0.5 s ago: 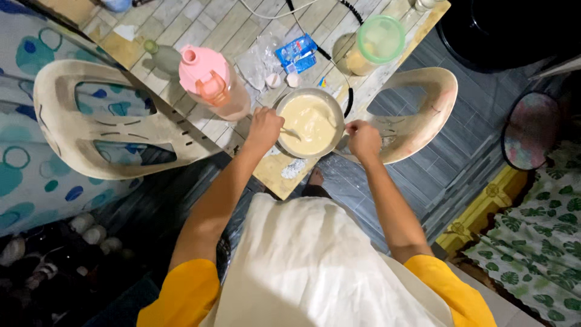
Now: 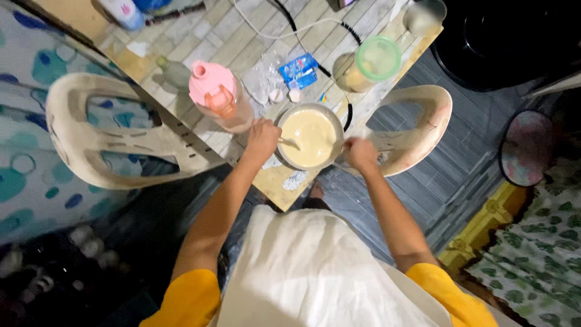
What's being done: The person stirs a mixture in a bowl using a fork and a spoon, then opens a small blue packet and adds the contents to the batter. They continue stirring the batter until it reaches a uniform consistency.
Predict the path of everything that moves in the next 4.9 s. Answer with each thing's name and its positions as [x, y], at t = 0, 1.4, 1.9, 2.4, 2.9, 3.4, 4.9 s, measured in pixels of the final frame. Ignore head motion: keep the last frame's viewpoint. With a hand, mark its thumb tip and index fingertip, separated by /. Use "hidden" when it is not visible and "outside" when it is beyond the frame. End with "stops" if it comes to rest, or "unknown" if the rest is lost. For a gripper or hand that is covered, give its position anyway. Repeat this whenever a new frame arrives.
metal fork: [338, 143] [339, 138] [337, 138] [337, 140] [338, 143] [333, 144] [327, 137]
right hand: [345, 145]/[344, 141] [345, 141]/[344, 137] [345, 140]/[343, 138] [344, 141]/[343, 138] [345, 142]/[344, 139] [342, 143]/[342, 140] [329, 145]/[329, 142]

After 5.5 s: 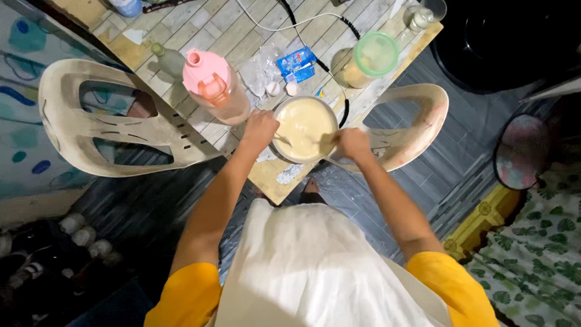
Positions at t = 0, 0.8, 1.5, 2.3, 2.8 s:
metal spoon: [279, 138] [276, 130] [282, 128] [280, 131] [280, 126]
metal fork: [329, 139] [326, 123] [330, 123] [328, 116] [328, 112]
left hand: [271, 126]/[271, 129] [267, 118]/[267, 121] [273, 116]/[273, 119] [270, 120]/[270, 123] [270, 115]/[270, 117]
right hand: [335, 139]/[334, 136] [329, 131]/[331, 129] [334, 127]/[335, 125] [331, 124]/[333, 123] [331, 120]/[333, 120]

